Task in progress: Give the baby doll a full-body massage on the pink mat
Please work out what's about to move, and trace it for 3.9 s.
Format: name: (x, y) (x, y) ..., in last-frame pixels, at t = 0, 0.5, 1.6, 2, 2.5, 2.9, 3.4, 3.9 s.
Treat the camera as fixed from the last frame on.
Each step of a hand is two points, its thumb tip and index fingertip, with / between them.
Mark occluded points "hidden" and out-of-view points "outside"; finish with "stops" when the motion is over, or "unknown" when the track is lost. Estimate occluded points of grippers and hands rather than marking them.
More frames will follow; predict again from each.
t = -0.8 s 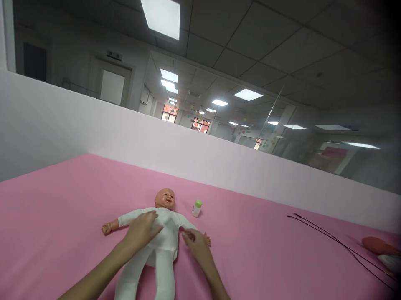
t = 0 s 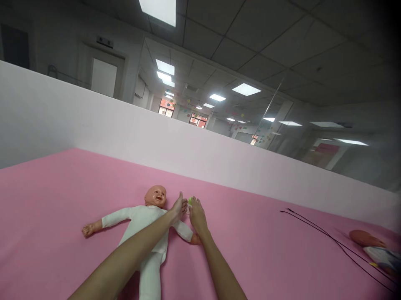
left hand: (182, 190)/(189, 197) (167, 193)/(181, 197) (132, 211)/(149, 200) (150, 189)/(162, 192) (151, 185)/(155, 189) (150, 185)/(152, 186) (154, 188)/(152, 187) (153, 187)/(152, 188)
right hand: (190, 206)/(189, 197) (164, 200)/(169, 189) (113, 253)/(140, 214) (166, 195)/(168, 192) unknown

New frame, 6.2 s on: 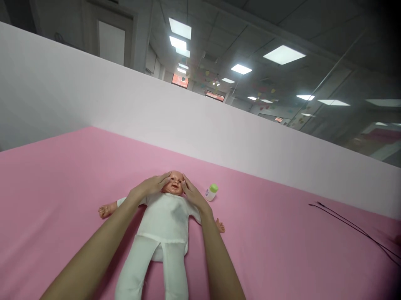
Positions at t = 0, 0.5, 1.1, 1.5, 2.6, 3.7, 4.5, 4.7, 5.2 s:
left hand: (170, 178)/(171, 174) (119, 211)/(116, 205) (138, 182)/(134, 185) (155, 210)/(160, 207) (148, 201)/(153, 197) (138, 188)/(136, 187) (138, 188)/(134, 189) (143, 194)/(145, 187) (136, 187)/(119, 172)
right hand: (182, 180)/(183, 174) (211, 220)/(219, 227) (215, 212)/(217, 210) (184, 221)/(178, 214) (190, 217)/(189, 209) (204, 208)/(206, 206) (207, 208)/(209, 207) (202, 211)/(205, 201) (205, 208)/(207, 202)

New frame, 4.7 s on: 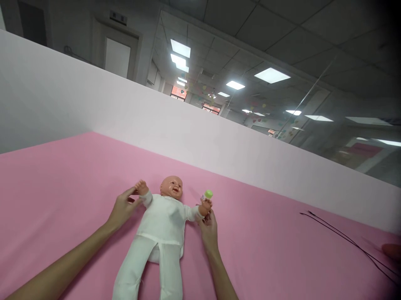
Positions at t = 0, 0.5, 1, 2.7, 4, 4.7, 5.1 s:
left hand: (143, 197)/(144, 190) (137, 189)/(120, 175) (124, 191)/(113, 193) (176, 195)/(190, 192) (168, 210)/(165, 197) (117, 203)/(108, 206) unknown
right hand: (197, 214)/(200, 205) (200, 211)/(203, 206) (212, 217)/(215, 219) (167, 223)/(181, 196) (173, 215)/(180, 204) (215, 226)/(218, 234) unknown

